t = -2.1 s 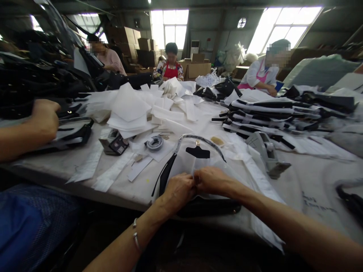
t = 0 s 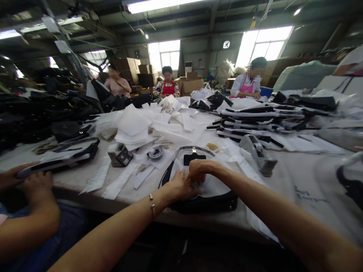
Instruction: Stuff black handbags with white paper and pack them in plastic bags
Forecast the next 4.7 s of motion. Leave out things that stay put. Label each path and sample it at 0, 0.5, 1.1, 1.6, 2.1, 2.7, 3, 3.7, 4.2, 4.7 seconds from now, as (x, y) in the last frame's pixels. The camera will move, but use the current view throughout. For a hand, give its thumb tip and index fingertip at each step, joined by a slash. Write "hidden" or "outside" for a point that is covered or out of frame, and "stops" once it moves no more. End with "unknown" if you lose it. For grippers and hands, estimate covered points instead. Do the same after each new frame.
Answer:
left hand: (203, 192)/(199, 178) (192, 173)/(190, 174) (191, 169)/(186, 169) (188, 166)/(184, 170) (183, 166)/(183, 169) (191, 176)/(199, 180) (195, 185)/(201, 188) (201, 209)/(203, 189) (200, 207)/(203, 195) (198, 210)/(201, 195)
right hand: (190, 178)/(193, 180) (196, 169)/(198, 172) (199, 164)/(202, 172) (200, 160)/(204, 157) (204, 156)/(200, 162) (193, 171)/(200, 174) (194, 173)/(199, 175) (199, 185)/(195, 184) (198, 187)/(198, 191) (195, 186)/(199, 190)

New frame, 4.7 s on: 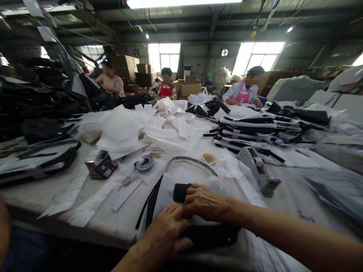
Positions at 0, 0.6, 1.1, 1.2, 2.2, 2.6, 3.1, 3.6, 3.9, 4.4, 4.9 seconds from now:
black handbag with gold clasp: (192, 210) (190, 208) (189, 198) (187, 198) (187, 195) (186, 194) (188, 195) (188, 193) stops
white protective cover sheet: (190, 196) (188, 198) (189, 191) (187, 191) stops
left hand: (189, 246)/(195, 224) (194, 220)/(195, 221) (179, 223)/(190, 200) (182, 213)/(190, 201) (171, 204)/(178, 192) (180, 207)/(186, 198) (183, 200)/(187, 188) (179, 210)/(191, 199) (187, 212)/(191, 199) (186, 203)/(192, 201) (181, 209)/(192, 200)
right hand: (187, 211)/(191, 216) (192, 203)/(186, 202) (199, 227)/(193, 205) (197, 223)/(193, 207) (206, 210)/(191, 198) (207, 203)/(188, 194) (209, 208)/(187, 198) (205, 215)/(192, 200) (213, 163)/(208, 154) (213, 160)/(210, 161) (237, 173)/(242, 178)

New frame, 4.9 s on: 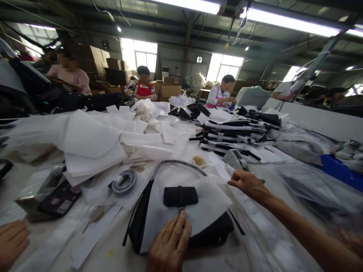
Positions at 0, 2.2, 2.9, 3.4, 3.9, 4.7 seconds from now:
black handbag with gold clasp: (181, 214) hidden (174, 208) (180, 219) (182, 220) (185, 219)
thick white foam strip: hidden (142, 140) (155, 141) (183, 216) (183, 220) (183, 219)
loose white wrapping sheet: hidden (142, 151) (151, 157) stops
right hand: (229, 179)/(234, 183) (150, 145)/(149, 135) (171, 144)/(161, 138) (198, 220)/(180, 211) (193, 240)/(180, 216) (191, 234)/(180, 216)

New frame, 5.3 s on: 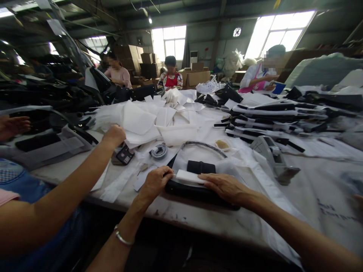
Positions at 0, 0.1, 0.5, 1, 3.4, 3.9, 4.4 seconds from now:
thick white foam strip: (200, 180) (199, 178) (202, 182) (206, 185) stops
left hand: (171, 175)/(174, 176) (170, 174)/(173, 176) (169, 172)/(173, 173) (199, 197)/(199, 182) unknown
right hand: (204, 183)/(197, 177) (204, 181)/(198, 174) (204, 186)/(196, 181) (205, 195)/(197, 184) (200, 197)/(199, 181) (199, 196)/(200, 181) (201, 194)/(200, 181)

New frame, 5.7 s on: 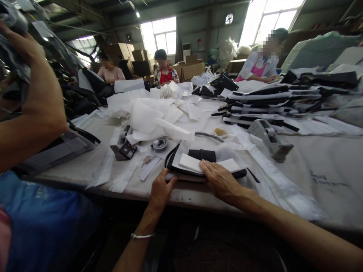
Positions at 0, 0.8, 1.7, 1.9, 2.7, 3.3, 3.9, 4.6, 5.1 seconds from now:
black handbag with gold clasp: (201, 164) (202, 163) (202, 161) (199, 159) (192, 159) stops
white protective cover sheet: (202, 159) (203, 156) (203, 155) (200, 153) (193, 151) stops
thick white foam strip: (207, 166) (206, 164) (207, 163) (204, 159) (197, 157) (195, 159) (195, 161) stops
white backing paper sheet: (190, 182) (200, 179) (199, 176) (197, 171) (189, 171) (191, 170) (187, 173) stops
loose white wrapping sheet: (175, 131) (175, 131) (175, 131) (175, 131) (175, 131) (175, 131) (167, 135) (150, 101) (175, 126)
left hand: (175, 177)/(172, 174) (198, 177)/(207, 166) (202, 174)/(208, 165) (200, 170)/(206, 161) (196, 165)/(203, 157) (194, 168)/(203, 161) (198, 170)/(204, 163) stops
right hand: (208, 178)/(199, 165) (218, 174)/(206, 166) (212, 178)/(207, 162) (213, 169)/(206, 159) (215, 131)/(210, 138) (215, 131)/(215, 131) (172, 140)/(173, 140) (158, 114)/(160, 110) (225, 131)/(228, 134)

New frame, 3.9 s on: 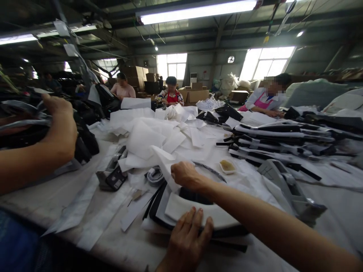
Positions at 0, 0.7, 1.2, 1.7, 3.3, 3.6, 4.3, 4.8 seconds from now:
black handbag with gold clasp: (196, 211) (193, 209) (194, 208) (197, 208) (191, 200) (188, 195) (195, 200) (196, 197)
white protective cover sheet: (197, 201) (195, 200) (196, 197) (198, 198) (189, 190) (185, 185) (192, 189) (194, 189)
thick white foam strip: (199, 214) (201, 215) (200, 214) (199, 212) (189, 195) (185, 194) (194, 198) (196, 196)
white backing paper sheet: (187, 234) (188, 237) (188, 234) (191, 233) (197, 211) (197, 202) (202, 213) (203, 211)
loose white wrapping sheet: (167, 166) (155, 125) (178, 154) stops
long translucent white strip: hidden hidden (294, 234) (296, 231) (300, 271) outside outside outside
left hand: (204, 233)/(211, 220) (205, 233)/(211, 220) (202, 232)/(212, 220) (201, 228)/(212, 218) (187, 212)/(195, 194) (185, 206)/(189, 191) (194, 214)/(203, 200) (196, 213)/(206, 198)
right hand: (172, 174)/(173, 173) (160, 142)/(163, 136) (235, 171)/(240, 175) (253, 195)/(252, 196) unknown

